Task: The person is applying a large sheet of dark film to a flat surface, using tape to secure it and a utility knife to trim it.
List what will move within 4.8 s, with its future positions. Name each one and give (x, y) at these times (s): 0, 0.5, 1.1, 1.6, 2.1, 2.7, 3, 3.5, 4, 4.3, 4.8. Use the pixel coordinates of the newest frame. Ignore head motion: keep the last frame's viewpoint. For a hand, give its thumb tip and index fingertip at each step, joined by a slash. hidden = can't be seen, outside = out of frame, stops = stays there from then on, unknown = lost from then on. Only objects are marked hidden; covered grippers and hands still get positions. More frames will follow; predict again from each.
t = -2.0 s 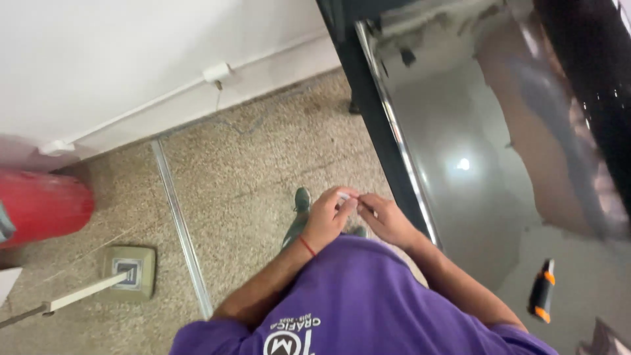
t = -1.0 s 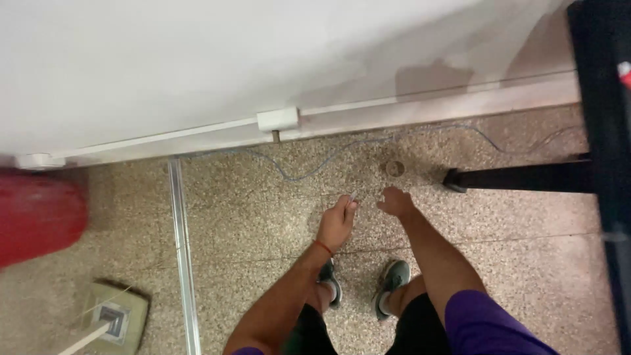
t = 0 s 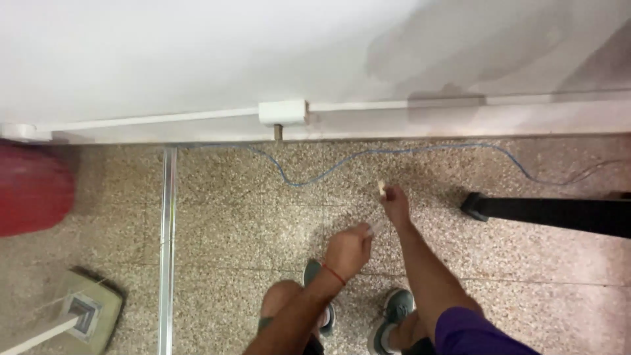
masking tape roll: (385, 189) outside hidden hidden hidden hidden hidden hidden hidden outside outside
ballpoint pen: (373, 230) outside hidden hidden hidden hidden hidden hidden outside outside outside
left hand: (369, 237)/(366, 234) outside unknown
right hand: (378, 197)/(383, 190) outside unknown

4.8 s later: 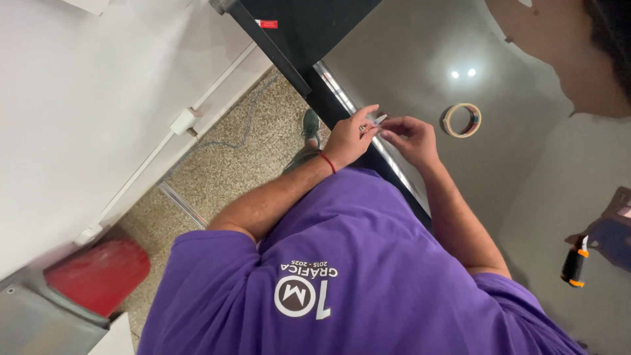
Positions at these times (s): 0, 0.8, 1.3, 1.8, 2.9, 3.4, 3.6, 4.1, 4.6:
ballpoint pen: (375, 122) (347, 113) (344, 115) (342, 115) (344, 117) (343, 117) (344, 116) (344, 110) (343, 110)
small piece of masking tape: (378, 129) (323, 74) (321, 75) (317, 76) (318, 76) (318, 76) (319, 73) stops
left hand: (377, 131)/(378, 108) (349, 113)/(338, 91) (338, 109)/(337, 91) (339, 111)/(336, 89) (338, 111)/(337, 91) (339, 110)/(336, 91) stops
right hand: (379, 135)/(386, 122) (331, 71)/(333, 71) (329, 73)/(329, 72) (326, 74)/(326, 72) (325, 74)/(326, 72) (325, 73)/(326, 71) (329, 72)/(329, 66) (324, 72)/(337, 59) (320, 71)/(338, 57)

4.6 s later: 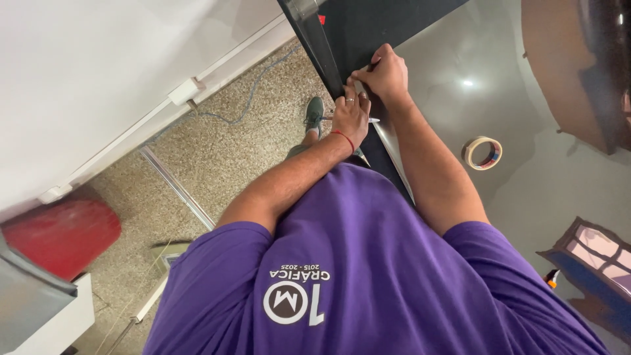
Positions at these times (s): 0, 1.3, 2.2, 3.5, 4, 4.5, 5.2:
masking tape roll: (482, 153) (465, 149) (413, 246) outside outside (509, 350) (505, 342)
ballpoint pen: (370, 120) (411, 112) (421, 118) stops
small piece of masking tape: hidden hidden hidden (453, 350) (529, 339) (535, 342) (510, 345)
yellow spring clamp: hidden hidden hidden hidden (494, 343) (494, 343) (475, 338)
left hand: (362, 111)/(362, 92) (392, 114)/(396, 109) (418, 235)/(417, 231) (451, 345)/(448, 339) (514, 340)/(538, 343) (503, 351)/(540, 346) (477, 345)/(517, 353)
right hand: (354, 74)/(375, 63) (451, 164)/(456, 159) (402, 251)/(410, 247) outside (502, 346)/(506, 342) outside outside

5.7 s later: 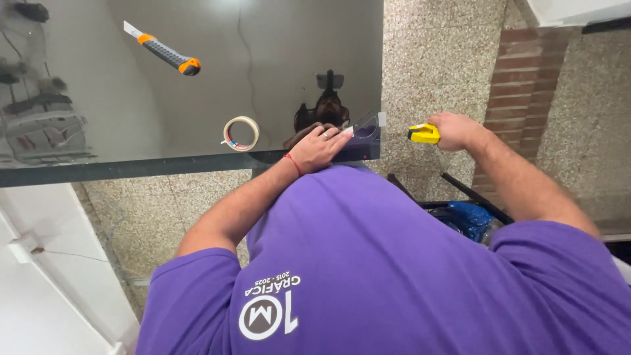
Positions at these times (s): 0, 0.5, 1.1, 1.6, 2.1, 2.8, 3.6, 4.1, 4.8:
small piece of masking tape: (348, 131) (349, 143) (115, 198) (21, 258) outside outside outside outside outside
clear plastic set square: (367, 128) (360, 153) (196, 154) (80, 185) outside outside outside outside outside
yellow spring clamp: (424, 133) (460, 110) (279, 171) (158, 202) (7, 218) outside outside outside outside
left hand: (335, 154)/(350, 133) (336, 156)/(349, 144) (152, 210)/(104, 198) (53, 258)/(15, 257) outside outside outside outside outside
right hand: (437, 144)/(432, 132) (433, 130)/(441, 115) (231, 159)/(237, 182) (78, 233)/(74, 223) outside outside outside outside outside

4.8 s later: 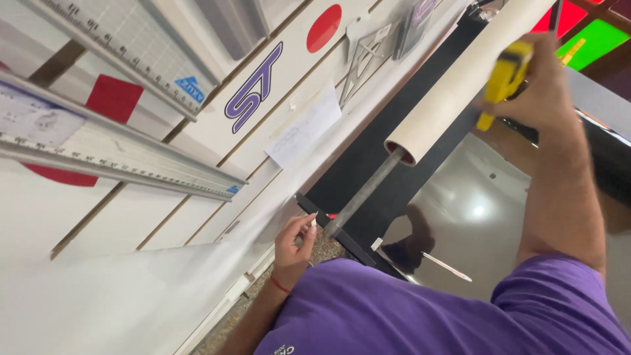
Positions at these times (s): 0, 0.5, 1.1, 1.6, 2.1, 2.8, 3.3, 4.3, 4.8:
small piece of masking tape: (314, 222) (310, 211) (312, 216) (324, 270) (336, 339) outside outside outside outside
left hand: (313, 228)/(317, 216) (311, 221)/(312, 209) (311, 222)/(313, 212) (326, 278)/(331, 255) (332, 342)/(342, 327) outside outside outside outside

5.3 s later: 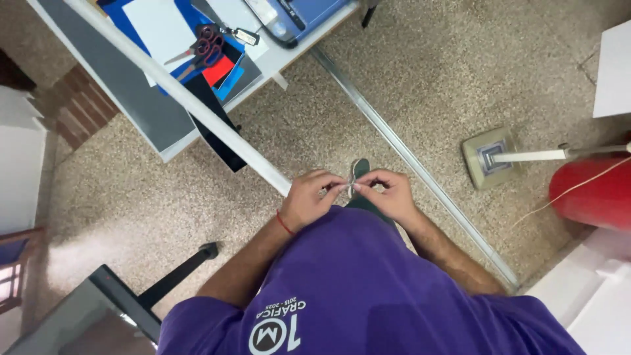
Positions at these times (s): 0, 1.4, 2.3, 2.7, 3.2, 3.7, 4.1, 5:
small piece of masking tape: (351, 184) outside outside outside outside outside outside outside
left hand: (344, 182)/(347, 179) outside outside outside outside outside outside outside
right hand: (355, 185)/(357, 179) outside outside outside outside outside outside outside

